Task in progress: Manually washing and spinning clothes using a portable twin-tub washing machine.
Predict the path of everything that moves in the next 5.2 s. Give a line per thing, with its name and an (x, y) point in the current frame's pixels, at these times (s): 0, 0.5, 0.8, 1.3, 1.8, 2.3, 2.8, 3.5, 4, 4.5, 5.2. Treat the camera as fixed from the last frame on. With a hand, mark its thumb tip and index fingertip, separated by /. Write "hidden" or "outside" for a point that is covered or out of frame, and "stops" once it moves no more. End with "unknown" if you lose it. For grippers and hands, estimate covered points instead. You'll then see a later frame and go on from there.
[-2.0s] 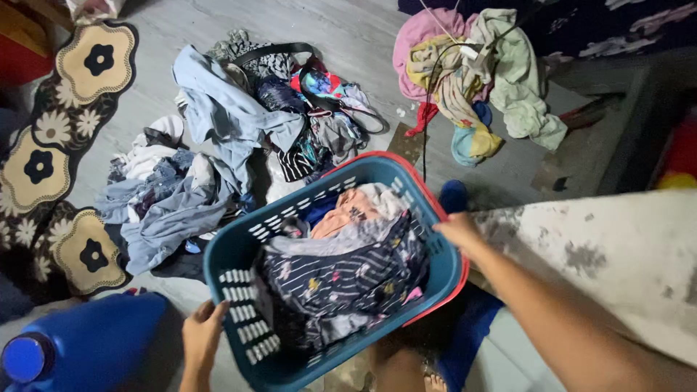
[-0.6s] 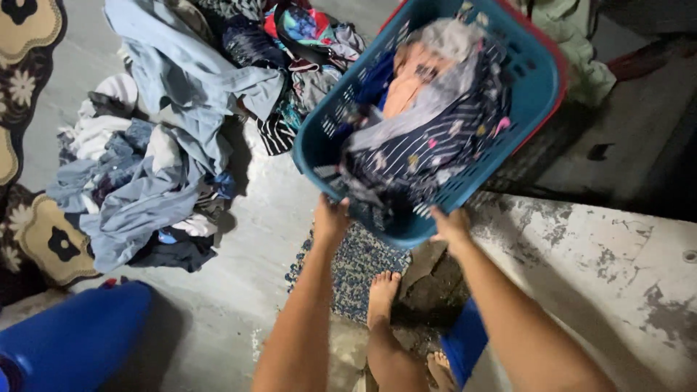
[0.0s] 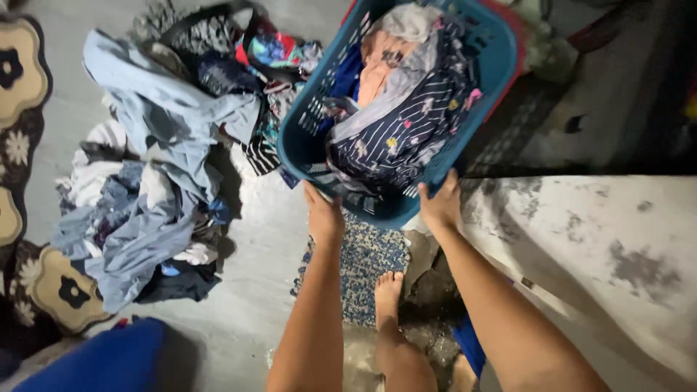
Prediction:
teal laundry basket with clothes: (397, 107) (424, 221) (424, 221) (424, 221) (424, 221) (424, 221) hidden hidden hidden hidden hidden
left hand: (339, 201)/(309, 182) (373, 263)/(369, 236) (434, 322)/(435, 304) outside outside outside outside outside outside outside outside
right hand: (420, 185)/(455, 167) (383, 270)/(384, 243) (451, 376)/(446, 342) outside outside outside outside outside outside outside outside

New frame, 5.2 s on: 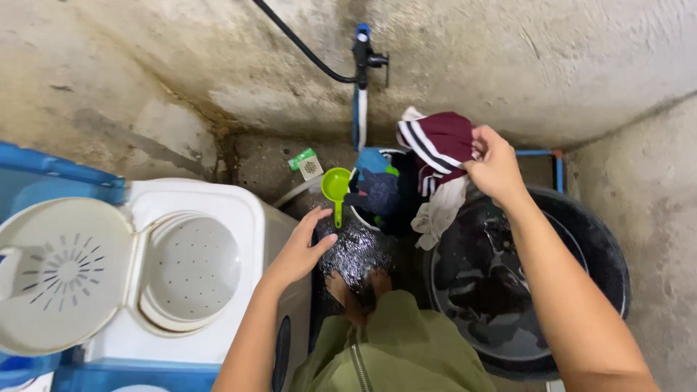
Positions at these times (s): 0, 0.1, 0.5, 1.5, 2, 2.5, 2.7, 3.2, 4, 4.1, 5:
maroon garment with white stripes: (438, 146) (407, 143) outside (8, 286) (79, 273) (172, 296) (165, 303) stops
off-white cloth: (439, 209) (423, 212) (207, 248) (166, 287) (155, 277) stops
dark green camouflage garment: (518, 227) (518, 227) (518, 227) (518, 227) (518, 227) (518, 227) (518, 227) (518, 227) (518, 227) (512, 222) (502, 195)
left hand: (336, 239)/(330, 211) (335, 238)/(323, 200) (232, 239)/(188, 206) (153, 273)/(152, 269) (157, 274)/(125, 249) (207, 285)/(211, 275) (219, 262)/(223, 252) (379, 209)/(388, 197) (448, 239)/(453, 229) (451, 241)/(454, 231) (453, 203)/(468, 209)
right hand: (461, 161)/(463, 139) (440, 158)/(437, 130) (172, 168)/(137, 127) (152, 212)/(144, 200) (189, 224)/(178, 210) (227, 241)/(225, 215) (286, 212)/(282, 198) (471, 251)/(483, 250) (489, 218)/(528, 213) (492, 222)/(513, 222) (510, 197)/(511, 182)

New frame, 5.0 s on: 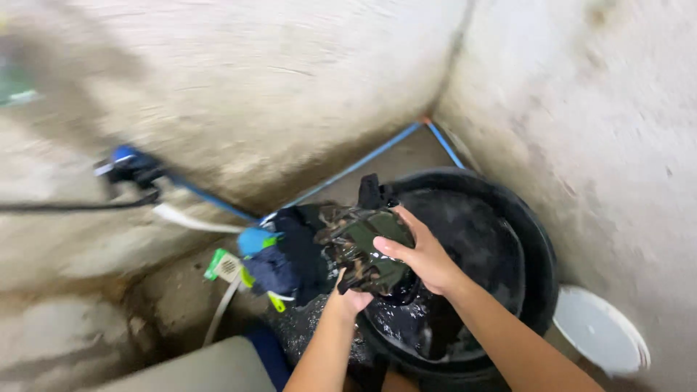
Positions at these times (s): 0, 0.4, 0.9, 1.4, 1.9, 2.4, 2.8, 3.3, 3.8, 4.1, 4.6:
dark green camouflage garment: (368, 245) (173, 381) outside outside outside hidden hidden hidden hidden hidden hidden
dark brown garment: (441, 327) (441, 327) (441, 327) (441, 327) (441, 327) (441, 327) (441, 327) (441, 327) (406, 270) (414, 254) (217, 348)
left hand: (356, 245)/(376, 239) (169, 338)/(192, 316) outside outside outside (220, 321)/(235, 322) (310, 258)/(316, 252) (406, 219)/(408, 192) (396, 251)/(391, 235) (393, 252)/(389, 248) (196, 319)/(180, 304)
right hand: (376, 244)/(376, 220) (159, 386)/(169, 338) outside outside (90, 381)/(94, 371) (382, 268)/(393, 264) (424, 264)/(441, 254) (421, 223)/(448, 208) (424, 265)/(430, 252) (423, 251)/(427, 239) (252, 287)/(254, 263)

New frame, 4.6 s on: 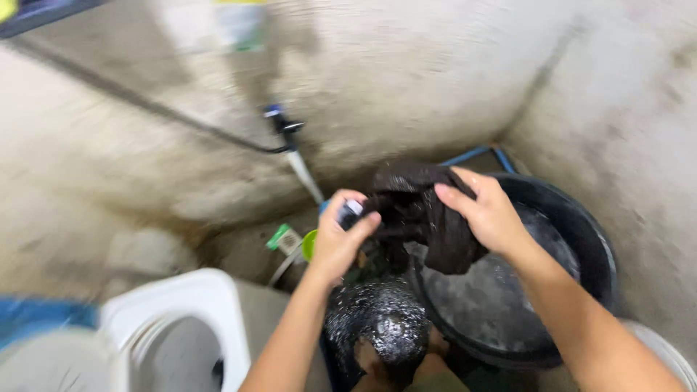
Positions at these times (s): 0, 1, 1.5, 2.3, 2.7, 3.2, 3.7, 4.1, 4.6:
dark brown garment: (427, 216) (182, 389) (225, 371) (237, 353) (237, 353) hidden hidden hidden hidden
black garment: (399, 207) (399, 207) (399, 207) (399, 207) (399, 207) (399, 207) (398, 222) (404, 230) (421, 194)
heathered navy garment: (367, 222) (367, 222) (367, 222) (367, 222) (367, 222) (367, 222) (369, 248) (362, 245) (369, 241)
left hand: (377, 218)/(366, 205) outside (193, 376)/(189, 365) (254, 299)/(252, 282) (329, 284)/(326, 268) (378, 257)/(350, 247) (372, 254)/(358, 250) (364, 258)/(353, 252) (369, 252)/(358, 245)
right hand: (437, 191)/(431, 181) (188, 340)/(219, 326) (215, 311)/(224, 303) (408, 239)/(412, 240) (396, 255)/(403, 230) (391, 249)/(414, 212) (399, 251)/(418, 225) (406, 242)/(423, 220) (423, 196)/(426, 187)

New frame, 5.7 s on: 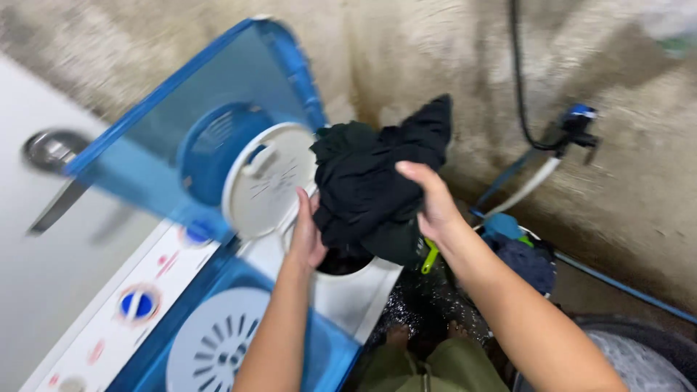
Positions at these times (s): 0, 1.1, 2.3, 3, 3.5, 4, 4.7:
black garment: (376, 185) (329, 216) hidden hidden hidden hidden (347, 238)
black and gray garment: hidden hidden (562, 277) (529, 257) (517, 285) (525, 272) (577, 191)
left hand: (299, 186)/(339, 178) (289, 214)/(290, 206) (516, 288)/(528, 265) (527, 244)/(533, 227) (531, 250)/(537, 233) (521, 255)/(535, 231) (497, 269)/(476, 184)
right hand: (411, 164)/(392, 162) (337, 201)/(364, 186) (504, 321)/(509, 322) (537, 287)/(533, 281) (537, 318)/(530, 303) (491, 322)/(501, 327) (538, 170)/(530, 169)

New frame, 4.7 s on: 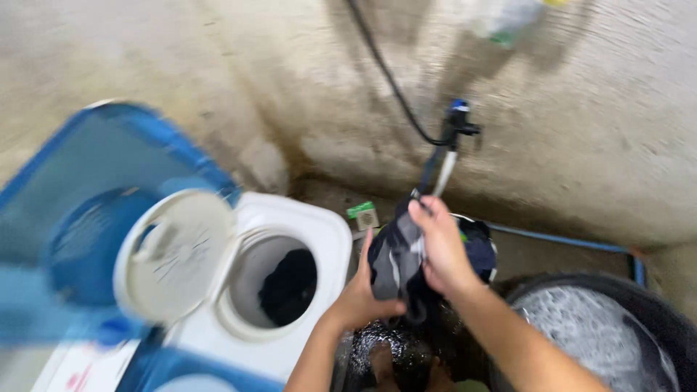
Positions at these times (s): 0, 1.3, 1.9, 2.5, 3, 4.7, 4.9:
black and gray garment: (401, 261) (82, 256) (247, 303) (275, 299) (274, 294) (260, 307) (260, 307)
lime green water dipper: (399, 236) (399, 236) (399, 236) (399, 236) (399, 236) (370, 213) (392, 215)
left hand: (404, 310)/(370, 229) (290, 272)/(275, 251) (282, 341)/(274, 325) (285, 306)/(274, 283) (308, 319)/(309, 295) (253, 281)/(249, 278) (265, 242)/(263, 234)
right hand: (415, 204)/(412, 203) (151, 191)/(136, 200) (286, 265)/(281, 249) (361, 256)/(362, 253) (398, 277)/(398, 275) (397, 257)/(396, 249) (418, 265)/(421, 247)

